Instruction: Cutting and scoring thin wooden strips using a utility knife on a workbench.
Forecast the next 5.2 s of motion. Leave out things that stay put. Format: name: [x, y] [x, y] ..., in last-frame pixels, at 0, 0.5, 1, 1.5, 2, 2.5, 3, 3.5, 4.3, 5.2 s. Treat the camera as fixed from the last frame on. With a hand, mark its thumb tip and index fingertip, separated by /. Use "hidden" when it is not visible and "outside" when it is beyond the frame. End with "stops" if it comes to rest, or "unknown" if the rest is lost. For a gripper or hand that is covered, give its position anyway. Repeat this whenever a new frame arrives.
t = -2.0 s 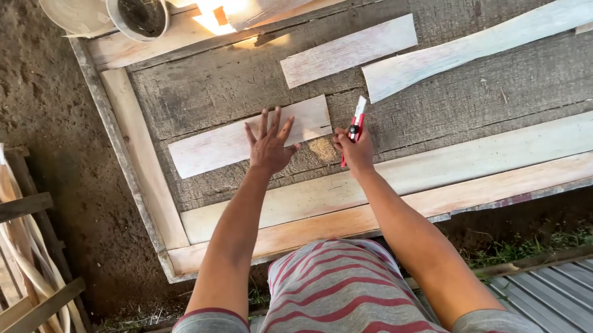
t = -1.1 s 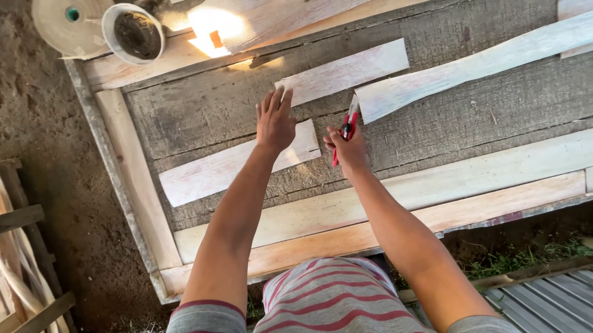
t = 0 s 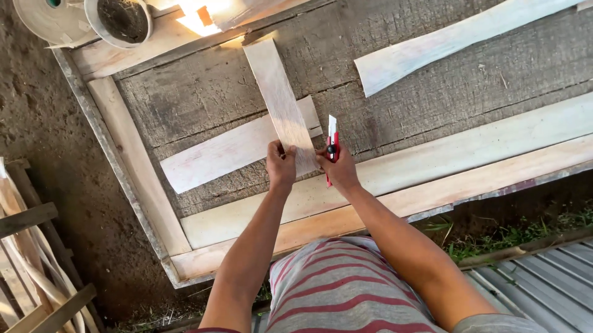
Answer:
red utility knife: [332, 150] [339, 148] [336, 149] [334, 148] [339, 148] [340, 146] [340, 147] [318, 119] [325, 140] [316, 117]
short narrow veneer strip: [281, 104] [295, 109] stops
left hand: [292, 146]/[285, 145] [310, 139]/[295, 103] [312, 139]/[298, 102] [314, 138]/[299, 102] [313, 138]/[298, 102] [314, 136]/[298, 100] [314, 137]/[298, 100] [315, 137]/[299, 103] stops
right hand: [317, 157]/[325, 151] [329, 155]/[334, 153] [331, 155]/[335, 154] [331, 157]/[336, 156] [331, 157]/[339, 155] [330, 157]/[339, 153] [330, 154]/[339, 152] [313, 130]/[320, 129] [321, 152]/[329, 151] [310, 127]/[320, 126]

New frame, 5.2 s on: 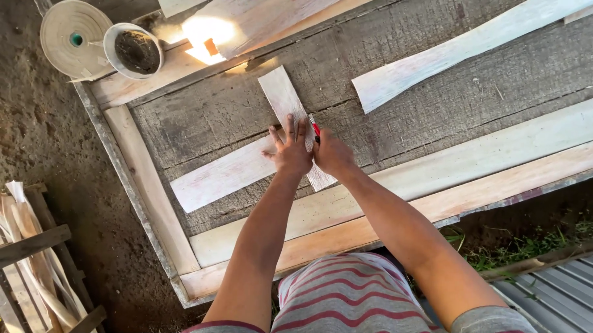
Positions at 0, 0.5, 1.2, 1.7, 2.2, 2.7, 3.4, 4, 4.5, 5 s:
red utility knife: [317, 133] [318, 136] [337, 169] [317, 133] [314, 130] [325, 149] [332, 162] [317, 131] [317, 134] [328, 157]
right hand: [311, 144]/[321, 142] [313, 149]/[322, 146] [335, 180]/[343, 178] [312, 145]/[322, 144] [311, 144]/[321, 141] [322, 165]/[329, 163] [328, 175]/[338, 173] [313, 144]/[324, 142] [311, 148]/[321, 146] [326, 171]/[333, 169]

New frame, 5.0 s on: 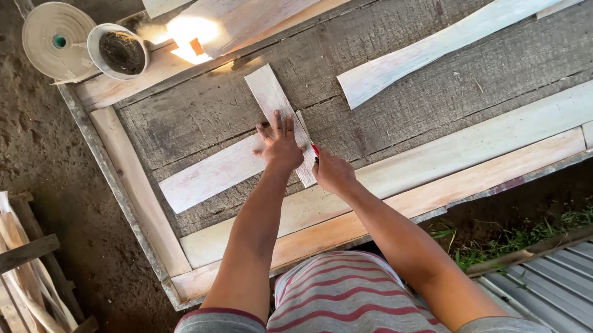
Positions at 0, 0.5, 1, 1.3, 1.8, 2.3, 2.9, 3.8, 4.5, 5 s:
red utility knife: [316, 152] [319, 156] [309, 141] [310, 141] [319, 158] [316, 156] [327, 169] [319, 158] stops
right hand: [314, 166]/[321, 164] [317, 169]/[325, 167] [304, 155]/[312, 155] [306, 155]/[315, 155] [315, 172]/[324, 168] [313, 170]/[320, 168] [324, 182]/[332, 178] [315, 171]/[322, 168] stops

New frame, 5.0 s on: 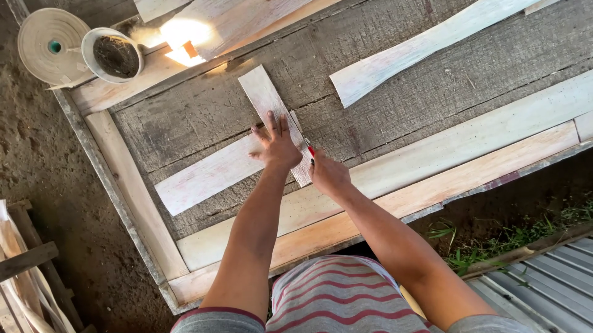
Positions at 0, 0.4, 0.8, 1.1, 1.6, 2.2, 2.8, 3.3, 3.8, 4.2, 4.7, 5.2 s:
red utility knife: [311, 154] [320, 164] [315, 145] [314, 143] [326, 117] [313, 116] [304, 110] [363, 145] [484, 231] [488, 208] [334, 133] [311, 130]
short narrow veneer strip: [279, 125] [280, 123] [280, 126] [280, 116] [315, 75] [322, 79] stops
small wood offcut sliver: hidden [297, 122] [297, 122] [297, 122] [297, 122] [297, 122] [295, 125] [342, 145] [465, 218] hidden hidden hidden
left hand: [301, 149]/[283, 118] [299, 149]/[283, 118] [293, 143]/[277, 119] [277, 129]/[268, 112] [282, 125]/[282, 112] [289, 123]/[289, 109] [293, 123]/[293, 123] [338, 146]/[342, 135] [457, 233]/[471, 215] [436, 195]/[438, 182] [272, 183]/[249, 161] [237, 189]/[220, 155]
right hand: [310, 167]/[316, 164] [318, 178]/[327, 175] [303, 170]/[319, 155] [305, 157]/[313, 152] [317, 132]/[327, 124] [302, 128]/[311, 122] [295, 127]/[305, 121] [341, 148]/[356, 146] [467, 217]/[479, 224] [469, 196]/[483, 203] [316, 140]/[329, 135] [302, 141]/[312, 133]

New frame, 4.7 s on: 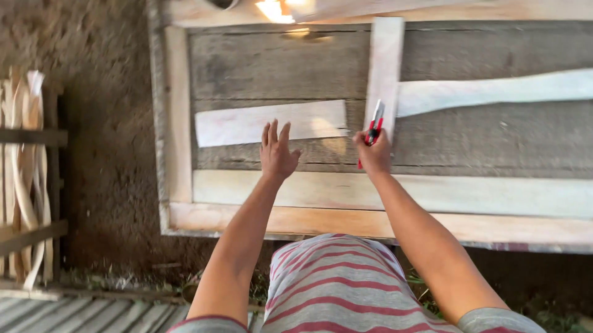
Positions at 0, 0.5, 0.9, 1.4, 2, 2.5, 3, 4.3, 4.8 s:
red utility knife: [372, 134] [352, 124] [358, 141] [353, 155] stops
wide veneer strip with split end: [271, 123] [271, 123] [274, 138] [270, 150] [269, 152] stops
left hand: [298, 153]/[288, 125] [264, 146]/[263, 110] [264, 156]/[268, 123] [262, 171]/[265, 138] [262, 172]/[264, 141] stops
right hand: [354, 133]/[367, 135] [339, 130]/[352, 127] [342, 144]/[353, 145] [337, 162]/[349, 160] [336, 163]/[347, 160] [336, 163]/[345, 161] [334, 161]/[344, 159] [337, 161]/[350, 158] [338, 162]/[350, 158]

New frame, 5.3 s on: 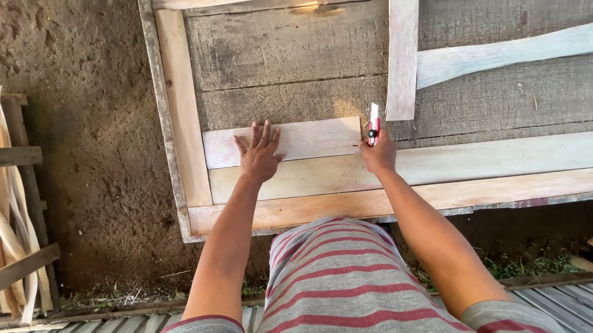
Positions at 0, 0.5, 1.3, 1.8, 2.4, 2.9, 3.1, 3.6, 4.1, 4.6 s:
red utility knife: [372, 132] [412, 126] [446, 95] outside outside [537, 72] [548, 62] [528, 64] [537, 54] [549, 1]
short narrow veneer strip: [402, 54] [402, 54] [398, 41] outside outside stops
long wavy pale veneer strip: [551, 44] [551, 44] [551, 44] [551, 44] [551, 44] [544, 53] [549, 35] [502, 46] [517, 35] outside
left hand: [284, 155]/[279, 128] [302, 140]/[299, 120] [399, 105]/[393, 100] outside [478, 16]/outside [470, 76]/[483, 47] [448, 75]/[456, 62] [415, 77]/[406, 80] [419, 63]/[413, 65] [404, 15]/outside
right hand: [359, 144]/[369, 138] [394, 128]/[406, 126] [431, 103]/[437, 97] outside outside [531, 56]/[534, 66] [533, 48]/[545, 52] [516, 50]/[519, 61] [522, 41]/[531, 47] outside

